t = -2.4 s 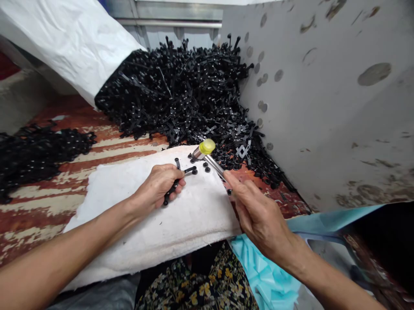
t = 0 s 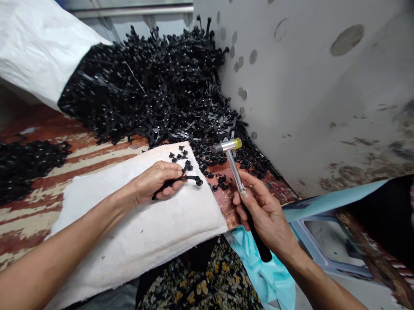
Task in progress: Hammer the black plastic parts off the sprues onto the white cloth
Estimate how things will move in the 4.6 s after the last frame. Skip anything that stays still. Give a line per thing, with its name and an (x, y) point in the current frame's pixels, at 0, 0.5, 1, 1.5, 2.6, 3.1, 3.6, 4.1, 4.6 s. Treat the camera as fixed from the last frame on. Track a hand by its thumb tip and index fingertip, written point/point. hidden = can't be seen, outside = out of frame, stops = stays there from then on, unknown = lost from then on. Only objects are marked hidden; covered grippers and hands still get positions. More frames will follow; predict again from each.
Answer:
small mallet with yellow tip and black handle: (243, 196) (243, 196) (242, 196) (228, 194) (219, 180) (220, 182) (215, 194) (217, 195) (232, 193)
branched black plastic sprue: (181, 177) (182, 178) (182, 178) (180, 178) (180, 178) (194, 191) (186, 184) (185, 187) (175, 177)
left hand: (189, 176)/(182, 181) (190, 177)/(182, 183) (186, 177)/(178, 185) (183, 179)/(175, 183) (183, 180)/(174, 182) (189, 179)/(182, 184) (192, 173)/(187, 178) (191, 170)/(187, 183) (184, 164)/(178, 175)
right hand: (240, 188)/(235, 172) (241, 189)/(236, 172) (238, 190)/(231, 173) (230, 196)/(215, 176) (233, 193)/(214, 169) (206, 181)/(209, 177) (201, 190)/(205, 193) (199, 201)/(206, 200) (220, 183)/(225, 190)

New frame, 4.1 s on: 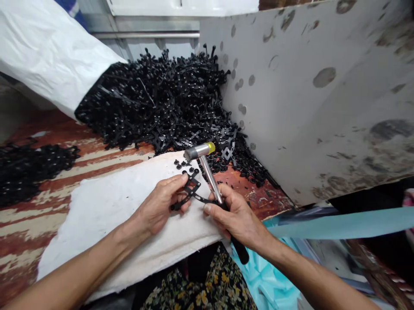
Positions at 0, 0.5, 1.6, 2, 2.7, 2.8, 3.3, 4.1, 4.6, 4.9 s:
small mallet with yellow tip and black handle: (220, 200) (234, 198) (235, 197) (235, 197) (235, 197) (234, 197) (219, 178) (218, 173) (234, 178) (223, 183)
branched black plastic sprue: (191, 191) (181, 183) (183, 179) (184, 179) (184, 180) (184, 179) (184, 179) (185, 180) (183, 183) (170, 184)
left hand: (197, 176)/(192, 188) (189, 170)/(183, 181) (187, 169)/(187, 174) (187, 169)/(187, 175) (189, 169)/(187, 176) (189, 168)/(186, 175) (189, 169)/(186, 176) (188, 171)/(188, 176) (184, 174)/(184, 182) (178, 178)/(168, 186)
right hand: (204, 205)/(210, 204) (223, 188)/(227, 195) (225, 189)/(225, 193) (224, 189)/(225, 194) (224, 188)/(226, 195) (224, 188)/(226, 198) (227, 189)/(211, 167) (230, 186)/(210, 165) (233, 181)/(221, 161) (217, 180)/(211, 179)

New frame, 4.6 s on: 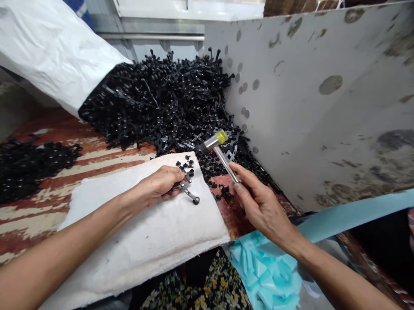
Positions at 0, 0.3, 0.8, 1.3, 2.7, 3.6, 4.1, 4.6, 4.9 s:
small mallet with yellow tip and black handle: (237, 182) (225, 186) (223, 192) (223, 191) (205, 175) (204, 173) (206, 170) (204, 174) (204, 173)
branched black plastic sprue: (185, 185) (172, 186) (170, 176) (171, 174) (169, 176) (168, 177) (167, 177) (168, 178) (169, 181)
left hand: (185, 176)/(185, 185) (180, 181)/(169, 188) (181, 171)/(166, 174) (180, 171)/(167, 176) (180, 171)/(165, 174) (177, 175)/(167, 177) (177, 174)/(168, 176) (176, 169)/(169, 177) (175, 170)/(169, 178)
right hand: (235, 185)/(224, 164) (220, 184)/(213, 182) (216, 188)/(211, 186) (217, 188)/(212, 185) (216, 189)/(198, 167) (215, 185)/(198, 165) (216, 184)/(197, 163) (215, 187)/(197, 167) (215, 186)/(196, 167)

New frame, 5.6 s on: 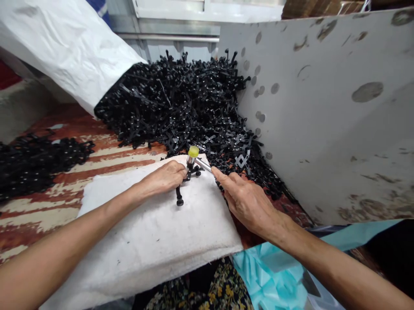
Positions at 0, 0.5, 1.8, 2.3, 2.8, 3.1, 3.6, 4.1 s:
small mallet with yellow tip and black handle: (218, 176) (222, 171) (221, 171) (252, 204) (254, 208) (256, 207) (257, 203) (267, 203)
branched black plastic sprue: (180, 183) (178, 180) (176, 180) (169, 181) (142, 206) (90, 184) hidden hidden
left hand: (184, 173)/(178, 180) (186, 173)/(177, 177) (186, 175)/(176, 179) (167, 175)/(166, 185) (135, 207)/(144, 208) (73, 188)/(80, 187) (192, 167)/(194, 155) (203, 158)/(207, 152)
right hand: (228, 188)/(211, 168) (230, 185)/(211, 162) (233, 185)/(215, 162) (242, 188)/(241, 182) (245, 195)/(247, 184) (246, 196)/(249, 185) (252, 193)/(252, 185) (265, 195)/(260, 182)

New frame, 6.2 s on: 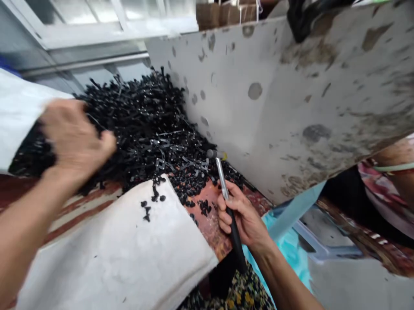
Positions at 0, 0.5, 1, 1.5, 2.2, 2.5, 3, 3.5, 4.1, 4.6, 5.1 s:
small mallet with yellow tip and black handle: (228, 205) (226, 198) (227, 199) (224, 200) (137, 92) stops
handful of black plastic sprues: hidden hidden hidden hidden hidden hidden hidden (187, 137) (145, 37) hidden hidden
right hand: (224, 200)/(222, 184) (224, 199)/(219, 186) (225, 198)/(220, 186) (221, 197)/(219, 186) (127, 92)/(134, 86) (167, 108)/(168, 103) (182, 159)/(181, 133) (181, 140)/(182, 135) (144, 43)/(142, 35) (175, 123)/(178, 118) (179, 148)/(179, 142)

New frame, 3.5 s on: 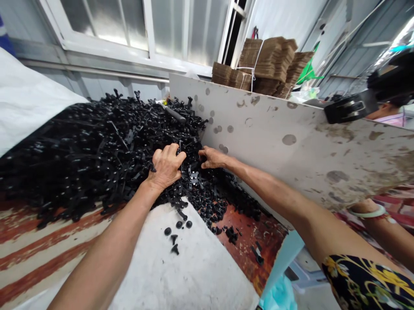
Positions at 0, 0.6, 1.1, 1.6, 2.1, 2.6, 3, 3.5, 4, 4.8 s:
handful of black plastic sprues: (201, 158) (194, 76) hidden hidden hidden hidden hidden hidden hidden hidden
heap of small black plastic caps: (208, 201) (208, 201) (208, 201) (208, 201) (208, 201) (208, 201) (208, 201) (210, 195) (217, 194) (215, 194)
left hand: (175, 165)/(182, 160) (175, 164)/(182, 161) (174, 164)/(182, 160) (175, 164)/(181, 160) (175, 164)/(181, 160) (175, 164)/(181, 160) (176, 165)/(181, 161) (175, 165)/(181, 160) (179, 169)/(182, 160) (212, 184)/(214, 171)
right hand: (196, 161)/(195, 156) (191, 79)/(191, 74) (198, 145)/(199, 141) (190, 168)/(189, 162) (189, 162)/(187, 155) (188, 162)/(187, 156) (187, 166)/(185, 160) (198, 173)/(195, 167) (237, 188)/(224, 175) (233, 186)/(221, 179)

